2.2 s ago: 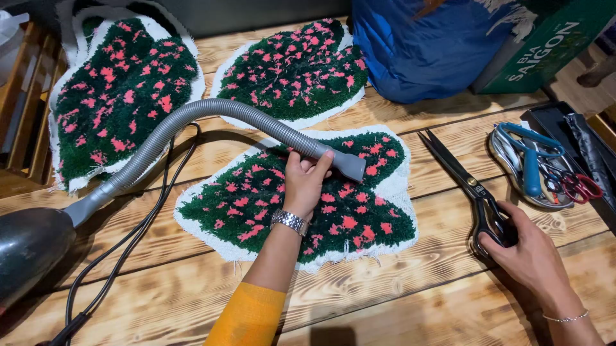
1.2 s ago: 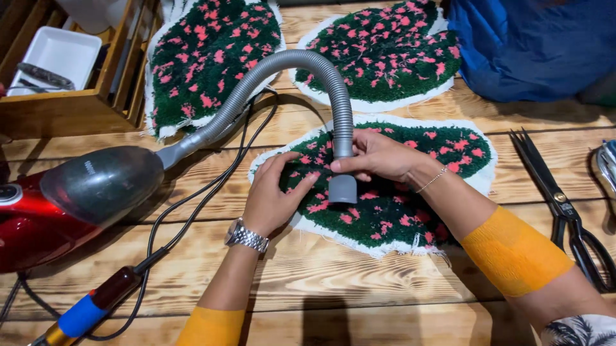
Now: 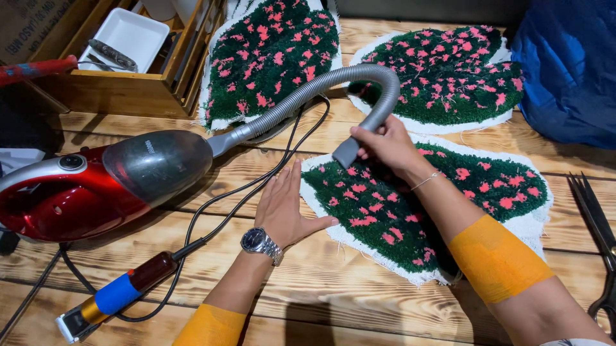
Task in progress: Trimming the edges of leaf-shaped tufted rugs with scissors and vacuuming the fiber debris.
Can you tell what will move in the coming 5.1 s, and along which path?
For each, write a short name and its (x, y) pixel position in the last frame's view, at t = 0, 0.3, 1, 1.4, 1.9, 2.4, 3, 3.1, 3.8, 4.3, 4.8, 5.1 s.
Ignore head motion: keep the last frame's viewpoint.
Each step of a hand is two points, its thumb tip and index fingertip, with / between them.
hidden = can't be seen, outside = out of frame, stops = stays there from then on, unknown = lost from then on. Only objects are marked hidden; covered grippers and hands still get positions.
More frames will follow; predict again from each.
gray vacuum hose with nozzle: (325, 82) (314, 70) (341, 85) (334, 82) (347, 84) (336, 83) (351, 118) (359, 121) (357, 130) (362, 123) (375, 142) (375, 145)
left hand: (337, 224)/(292, 157) (338, 224)/(294, 158) (335, 224)/(296, 162) (336, 222)/(297, 162) (337, 221)/(300, 161) (334, 220)/(297, 160) (330, 221)/(294, 160) (329, 221)/(293, 159) (337, 222)/(327, 169) (382, 264)/(391, 259) (384, 268)/(385, 263) (391, 269)/(404, 261)
right hand: (354, 129)/(361, 129) (323, 145)/(331, 141) (391, 122)/(398, 122) (376, 144)/(380, 142) (383, 155)/(390, 153) (372, 180)/(377, 175) (411, 198)/(415, 192) (428, 188)/(433, 184) (431, 207)/(433, 201) (442, 193)/(442, 188) (470, 196)/(470, 186) (462, 219)/(457, 204)

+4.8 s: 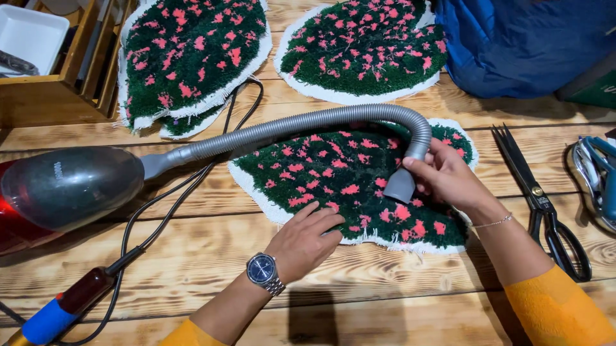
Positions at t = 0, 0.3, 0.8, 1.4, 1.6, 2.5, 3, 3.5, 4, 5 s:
gray vacuum hose with nozzle: (313, 120) (312, 123) (323, 123) (324, 104) (319, 120) (295, 83) (288, 96) (299, 87) (294, 86) (269, 74)
green and pink leaf-shaped rug: (359, 180) (359, 180) (359, 180) (359, 180) (359, 180) (359, 180) (365, 160) (361, 161) (363, 191) (369, 193)
left hand: (334, 244)/(335, 239) (342, 243)/(353, 234) (373, 249)/(382, 240) (410, 250)/(413, 241) (422, 258)/(426, 238) (381, 242)/(368, 226) (343, 209)/(338, 155) (357, 218)/(360, 193) (357, 237)/(346, 233) (331, 217)/(280, 163)
right hand: (405, 162)/(406, 153) (400, 185)/(395, 172) (430, 173)/(424, 159) (431, 176)/(420, 161) (425, 175)/(418, 167) (367, 157)/(366, 132) (361, 140)/(360, 123) (379, 123)/(379, 115) (364, 141)/(367, 132) (323, 141)/(331, 137)

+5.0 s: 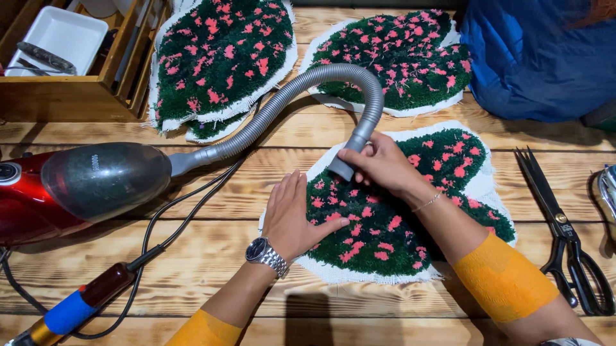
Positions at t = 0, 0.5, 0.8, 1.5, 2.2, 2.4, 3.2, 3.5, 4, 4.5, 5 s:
gray vacuum hose with nozzle: (295, 86) (299, 81) (305, 103) (298, 87) (313, 103) (321, 92) (317, 91) (320, 98) (328, 98) (318, 95) (308, 80)
green and pink leaf-shaped rug: (385, 207) (385, 205) (378, 208) (346, 225) stops
left hand: (346, 228)/(299, 172) (333, 197)/(299, 176) (305, 184)/(293, 192) (314, 190)/(309, 169) (352, 199)/(346, 162) (355, 200)/(345, 166) (382, 235)/(357, 159) (380, 238)/(364, 164) (391, 228)/(367, 166) (419, 201)/(412, 161) (418, 194)/(407, 158)
right hand: (343, 154)/(351, 150) (348, 151)/(355, 147) (371, 146)/(377, 144) (340, 186)/(343, 167) (392, 145)/(395, 139) (416, 123)/(420, 111) (407, 146)/(406, 127) (414, 143)/(411, 124) (442, 127)/(436, 113) (410, 124)/(414, 104) (411, 118)/(424, 99)

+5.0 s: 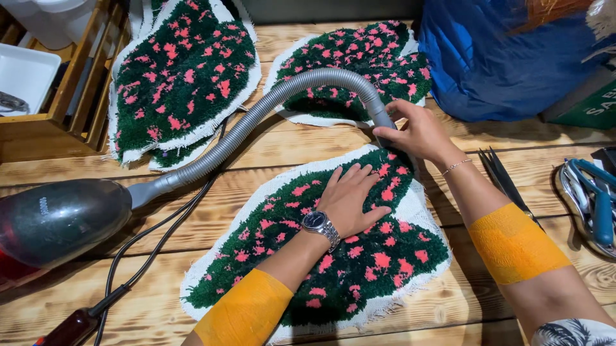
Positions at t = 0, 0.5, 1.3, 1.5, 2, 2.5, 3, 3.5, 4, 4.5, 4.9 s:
gray vacuum hose with nozzle: (269, 102) (251, 91) (253, 90) (253, 89) (252, 86) (250, 94) (228, 80) (236, 82) (258, 102) (252, 96) (241, 88)
left hand: (387, 210)/(374, 173) (369, 135)/(365, 130) (371, 128)/(363, 128) (373, 127)/(366, 124) (372, 125)/(364, 121) (368, 136)/(360, 130) (361, 121)/(351, 116) (372, 153)/(358, 138) (386, 167)/(371, 151) (387, 178)/(373, 159) (377, 181)/(362, 161)
right hand: (375, 133)/(386, 112) (382, 144)/(379, 144) (393, 139)/(389, 141) (385, 150)/(384, 151) (387, 143)/(381, 149) (385, 154)/(384, 151) (378, 168)/(378, 155) (393, 164)/(384, 154) (385, 191)/(398, 151) (379, 212)/(400, 157) (378, 222)/(401, 157)

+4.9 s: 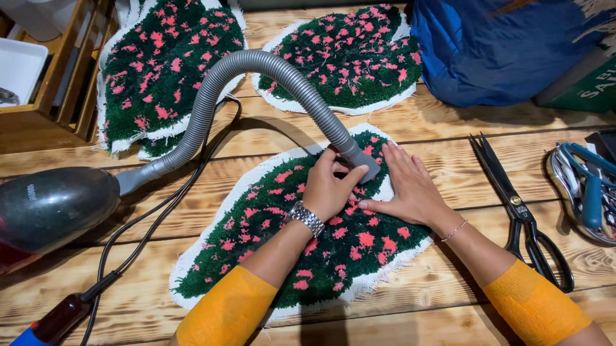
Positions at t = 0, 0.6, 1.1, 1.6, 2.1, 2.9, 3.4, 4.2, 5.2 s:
gray vacuum hose with nozzle: (219, 73) (230, 84) (223, 76) (230, 69) (234, 94) (240, 99) (240, 99) (244, 95) (285, 124)
green and pink leaf-shaped rug: (313, 223) (313, 223) (311, 227) (308, 229) (308, 229) (311, 230) (290, 216) (145, 42) (145, 42)
left hand: (361, 168)/(347, 148) (351, 193)/(343, 167) (292, 177)/(291, 162) (59, 161)/(25, 151) (11, 197)/outside (221, 221)/(214, 222) (202, 224)/(199, 220) (218, 108)/(210, 98) (296, 142)/(290, 127)
right hand: (363, 209)/(388, 145) (364, 209)/(388, 144) (347, 185)/(372, 134) (320, 143)/(322, 109) (352, 116)/(353, 90) (380, 147)/(386, 148) (346, 150)/(335, 116) (307, 85)/(313, 80) (346, 105)/(348, 100)

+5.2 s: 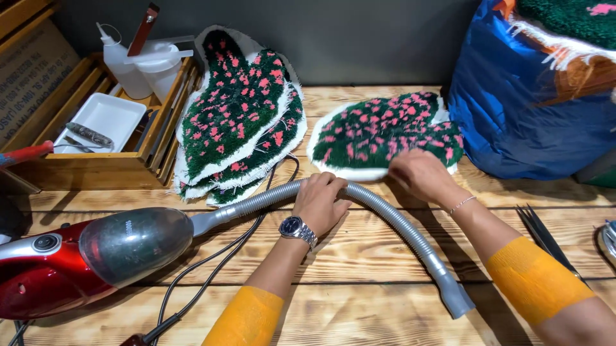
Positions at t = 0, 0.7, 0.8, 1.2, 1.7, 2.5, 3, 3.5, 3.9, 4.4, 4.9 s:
gray vacuum hose with nozzle: (348, 189) (343, 179) (344, 179) (342, 193) (344, 205) stops
green and pink leaf-shaped rug: (387, 135) (403, 193) (400, 215) (392, 233) (407, 241) (398, 238) (399, 247) (397, 271) (391, 260) stops
left hand: (350, 203)/(343, 189) (327, 187)/(329, 165) (326, 181)/(328, 163) (328, 195)/(328, 189) (354, 231)/(345, 219) (306, 216)/(295, 219) (296, 227)/(290, 225) (324, 238)/(311, 226) (372, 247)/(356, 214) (392, 253)/(372, 205) (379, 287)/(366, 248)
right hand: (394, 170)/(395, 166) (418, 262)/(413, 253) (405, 290)/(399, 282) (476, 234)/(493, 214) (501, 209)/(487, 214) (480, 236)/(495, 252) (484, 253)/(482, 247) (454, 228)/(462, 202) (413, 224)/(411, 193) (446, 292)/(437, 247) (450, 294)/(441, 255)

